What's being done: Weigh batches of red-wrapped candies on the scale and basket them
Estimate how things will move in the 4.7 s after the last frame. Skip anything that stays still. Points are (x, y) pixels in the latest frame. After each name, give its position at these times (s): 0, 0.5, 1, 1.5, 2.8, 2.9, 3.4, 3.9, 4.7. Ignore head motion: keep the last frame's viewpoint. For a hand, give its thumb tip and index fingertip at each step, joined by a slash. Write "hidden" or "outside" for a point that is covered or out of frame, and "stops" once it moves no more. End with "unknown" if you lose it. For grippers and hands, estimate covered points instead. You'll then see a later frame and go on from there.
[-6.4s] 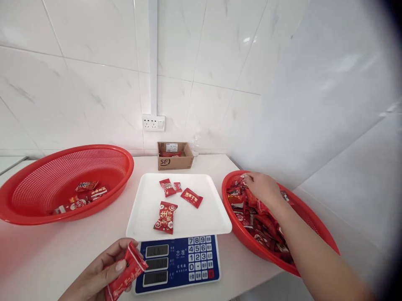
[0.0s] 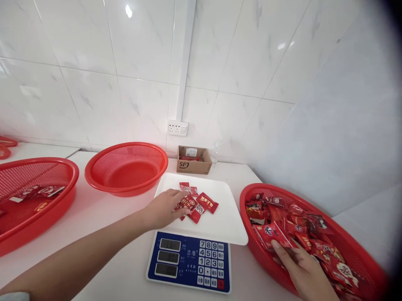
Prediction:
red candy with white label: (197, 212) (197, 212) (197, 212) (197, 212) (201, 210) (201, 210) (220, 214) (204, 185) hidden
red candy with gold and white circles: (186, 204) (156, 170) (134, 177) stops
red jujube candy with black character: (274, 235) (266, 228) (265, 229) (265, 229) (265, 230) (265, 230) (265, 231) (264, 231) (262, 228)
left hand: (187, 209)/(189, 194) (157, 174)/(160, 165) (183, 195)/(192, 195) (161, 169)/(164, 169) (206, 216)/(209, 198) (203, 215)/(211, 199) (220, 220)/(218, 208) (204, 191)/(200, 185) (148, 186)/(149, 180)
right hand: (270, 240)/(267, 242) (263, 232)/(263, 241) (265, 234)/(262, 241) (264, 235)/(258, 228) (264, 236)/(260, 230) (264, 236)/(260, 234) (263, 237)/(261, 226) (262, 239)/(260, 232) (262, 233)/(257, 229)

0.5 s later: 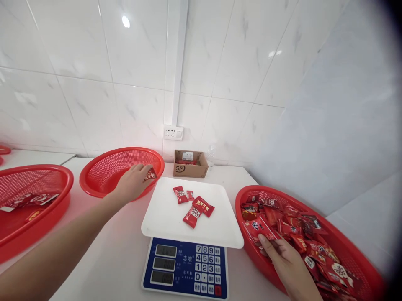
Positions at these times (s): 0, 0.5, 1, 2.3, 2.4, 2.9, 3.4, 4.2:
red candy with white label: (192, 216) (192, 216) (192, 216) (197, 214) (197, 214) (216, 217) (199, 189) hidden
red candy with gold and white circles: (151, 175) (128, 183) stops
left hand: (152, 178)/(156, 170) (179, 199)/(188, 199) (156, 174)/(160, 173) (202, 220)/(205, 201) (199, 219)/(206, 203) (215, 223)/(214, 212) (199, 195)/(195, 189) (144, 191)/(145, 185)
right hand: (258, 235)/(258, 244) (260, 237)/(258, 243) (259, 237)/(254, 230) (259, 238)/(255, 233) (259, 238)/(255, 236) (258, 239)/(256, 228) (257, 241)/(255, 235) (256, 235)/(253, 231)

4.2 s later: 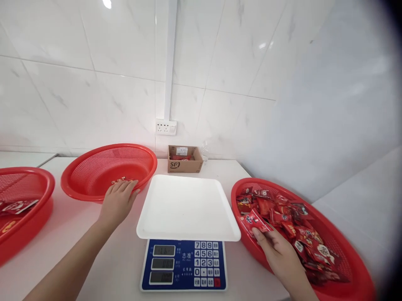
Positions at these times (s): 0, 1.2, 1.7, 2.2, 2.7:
red jujube candy with black character: (254, 223) (181, 192) stops
left hand: (138, 191)/(138, 185) (135, 207)/(137, 202) stops
right hand: (254, 229)/(250, 224) (181, 202)/(177, 196) (245, 225)/(242, 217) (245, 221)/(243, 221) (243, 193)/(242, 189)

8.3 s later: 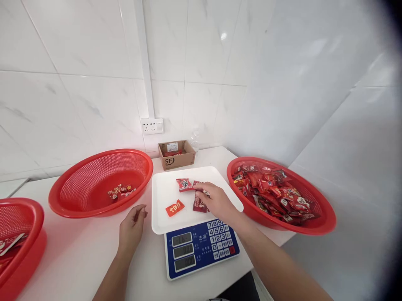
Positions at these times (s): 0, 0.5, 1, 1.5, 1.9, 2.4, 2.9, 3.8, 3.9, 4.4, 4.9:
right hand: (198, 192)/(190, 188) (207, 196)/(195, 191) (208, 207)/(198, 204) (210, 203)/(198, 199) (195, 202)/(183, 193) (195, 213)/(189, 212) (173, 226)/(167, 215) (240, 181)/(233, 179) (249, 188)/(242, 188) (244, 198)/(243, 205) (250, 199)/(241, 196)

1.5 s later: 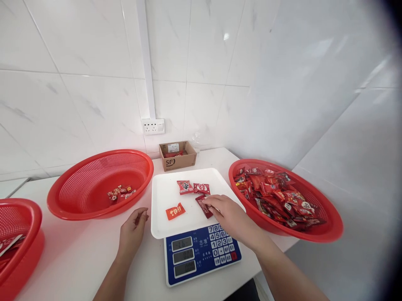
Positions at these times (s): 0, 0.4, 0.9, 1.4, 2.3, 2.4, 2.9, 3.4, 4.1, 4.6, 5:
dark red candy packet: (205, 206) (197, 214) (208, 205) stops
right hand: (212, 206)/(199, 202) (196, 205)/(184, 196) (196, 217)/(190, 215) (173, 230)/(167, 219) (243, 184)/(235, 181) (252, 191)/(244, 191) (246, 202)/(245, 209) (252, 203)/(244, 200) (200, 201)/(191, 200) (193, 200)/(187, 200) (194, 195)/(188, 197)

